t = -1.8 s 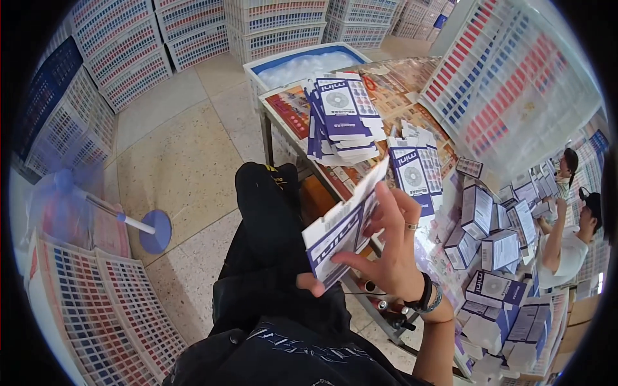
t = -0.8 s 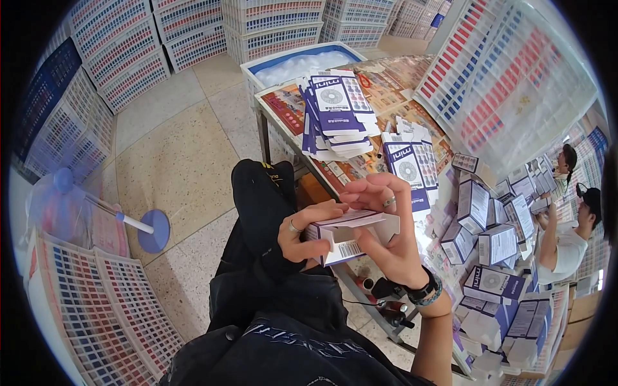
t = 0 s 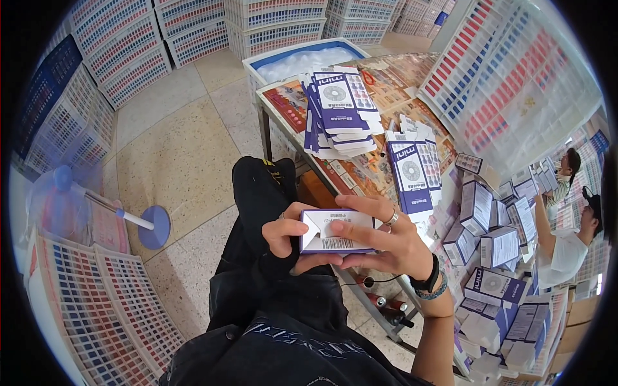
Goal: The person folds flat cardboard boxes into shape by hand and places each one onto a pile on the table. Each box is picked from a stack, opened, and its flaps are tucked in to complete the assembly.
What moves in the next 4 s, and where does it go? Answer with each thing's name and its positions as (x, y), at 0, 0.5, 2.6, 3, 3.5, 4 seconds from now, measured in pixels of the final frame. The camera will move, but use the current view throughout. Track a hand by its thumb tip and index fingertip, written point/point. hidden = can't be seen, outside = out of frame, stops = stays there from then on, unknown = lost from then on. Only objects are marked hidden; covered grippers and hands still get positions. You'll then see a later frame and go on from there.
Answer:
purple and white cardboard box: (414, 172) (414, 172) (423, 143) (329, 224) (349, 223) (350, 231)
left hand: (344, 259)/(304, 227) (344, 263)/(314, 230) (348, 231)/(348, 186) (295, 279)/(323, 190) (339, 286)/(344, 194) (340, 250)/(329, 223)
right hand: (344, 269)/(334, 226) (350, 268)/(340, 232) (432, 185)/(438, 148) (338, 256)/(357, 188) (349, 264)/(373, 240) (362, 229)/(377, 167)

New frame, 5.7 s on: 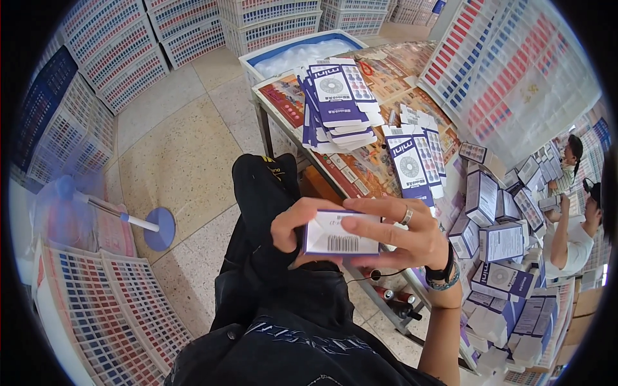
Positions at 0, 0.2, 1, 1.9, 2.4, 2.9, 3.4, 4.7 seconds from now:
purple and white cardboard box: (341, 233) (552, 148) hidden hidden hidden hidden hidden hidden
purple and white cardboard box: (412, 167) (412, 167) (419, 156) (338, 232) (346, 221) (339, 233) (330, 226) (519, 175)
left hand: (344, 258)/(321, 209) (337, 227)/(289, 157) (353, 234)/(343, 178) (308, 281)/(307, 190) (346, 256)/(306, 192) (343, 247)/(340, 230) (342, 251)/(303, 221) (356, 240)/(344, 180)
right hand: (359, 263)/(356, 226) (538, 201)/(554, 219) (403, 170)/(417, 143) (337, 243)/(355, 174) (367, 223)/(376, 199) (368, 217)/(357, 167) (339, 260)/(326, 220) (407, 161)/(419, 137)

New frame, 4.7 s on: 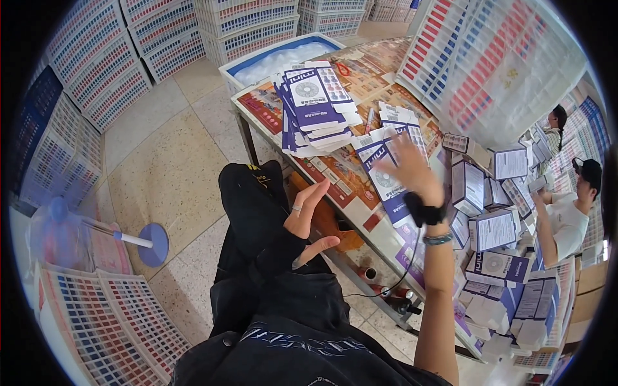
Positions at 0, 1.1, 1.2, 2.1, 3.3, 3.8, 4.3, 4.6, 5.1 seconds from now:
purple and white cardboard box: (388, 177) (327, 225) (328, 223) (323, 229) hidden hidden hidden hidden hidden
purple and white cardboard box: hidden (386, 170) (386, 170) (386, 170) (386, 170) (391, 163) (290, 214) (302, 236) (326, 221)
left hand: (341, 240)/(324, 182) (308, 283)/(308, 185) (317, 277)/(303, 187) (331, 256)/(302, 231) (337, 247)/(318, 181) (341, 249)/(328, 187) (309, 263)/(301, 177) (317, 290)/(305, 182) (327, 245)/(296, 198)
right hand: (389, 158)/(399, 133) (334, 250)/(341, 226) (335, 244)/(341, 223) (339, 261)/(326, 221) (527, 151)/(537, 150) (373, 177)/(387, 145) (317, 276)/(307, 219) (318, 258)/(331, 187) (353, 216)/(361, 183)

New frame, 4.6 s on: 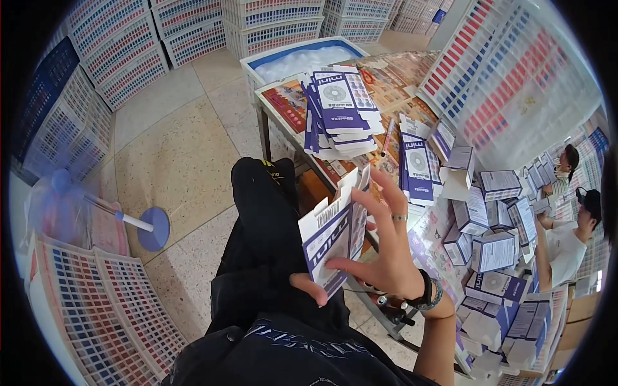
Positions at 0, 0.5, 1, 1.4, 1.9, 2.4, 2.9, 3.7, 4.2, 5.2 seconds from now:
purple and white cardboard box: (335, 236) (361, 224) (342, 240) (336, 241) (333, 230) (346, 237) (574, 193) (351, 233) (519, 161) hidden
left hand: (332, 291)/(331, 183) (341, 248)/(317, 198) (282, 228)/(324, 214) (317, 238)/(317, 239) (344, 253)/(299, 219) (339, 242)/(309, 213) (349, 237)/(305, 173) (328, 224)/(322, 211) (343, 227)/(302, 169) (355, 236)/(343, 188)
right hand: (335, 259)/(360, 191) (380, 222)/(393, 191) (345, 246)/(354, 201) (379, 236)/(357, 187) (339, 264)/(332, 224) (346, 258)/(341, 226) (576, 244)/(581, 246) (359, 256)/(362, 213) (534, 232)/(542, 233) (402, 179)/(418, 154)

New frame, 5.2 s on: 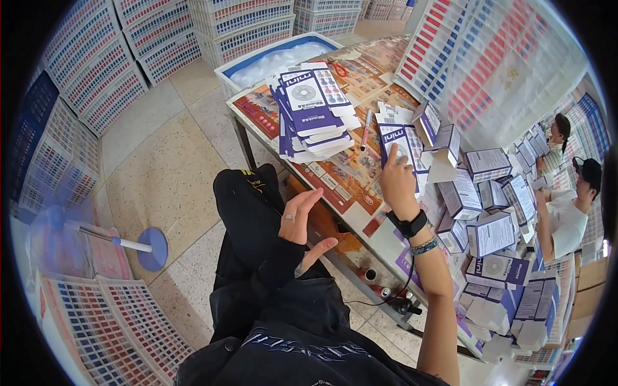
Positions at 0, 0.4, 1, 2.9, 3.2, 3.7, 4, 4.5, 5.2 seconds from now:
purple and white cardboard box: (401, 151) (400, 157) (398, 158) (316, 247) (316, 241) (320, 241) (342, 215) (523, 150) (516, 156)
left hand: (339, 238)/(319, 191) (342, 240)/(324, 193) (344, 244)/(330, 197) (329, 252)/(308, 236) (331, 259)/(304, 241) (332, 268)/(298, 239) (327, 255)/(273, 194) (335, 241)/(318, 190) (343, 251)/(329, 196)
right hand: (386, 170)/(400, 144) (387, 173)/(394, 148) (382, 173)/(396, 145) (371, 210)/(349, 183) (341, 261)/(329, 223) (332, 271)/(319, 237) (401, 235)/(433, 207) (512, 147)/(521, 146) (379, 170)/(394, 145)

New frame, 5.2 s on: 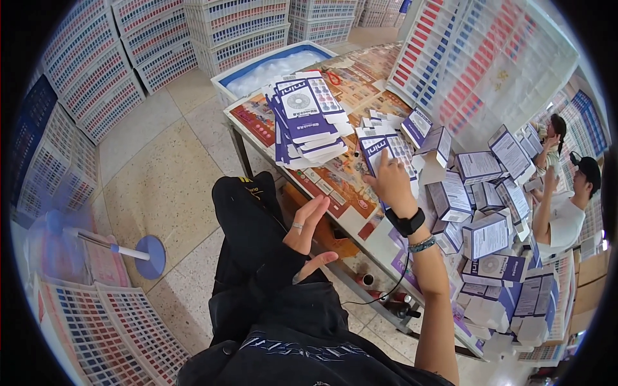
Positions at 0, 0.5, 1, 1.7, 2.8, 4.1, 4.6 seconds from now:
purple and white cardboard box: (388, 161) (395, 140) (307, 230) (321, 237) (315, 239) (305, 237) (309, 231)
left hand: (339, 254)/(324, 200) (336, 255)/(318, 196) (308, 293)/(299, 196) (325, 265)/(313, 220) (330, 268)/(314, 245) (323, 261)/(295, 235) (326, 251)/(299, 213)
right hand: (373, 175)/(387, 150) (399, 169)/(404, 142) (312, 265)/(331, 184) (341, 231)/(351, 182) (347, 240)/(321, 217) (340, 260)/(332, 232) (336, 255)/(324, 226)

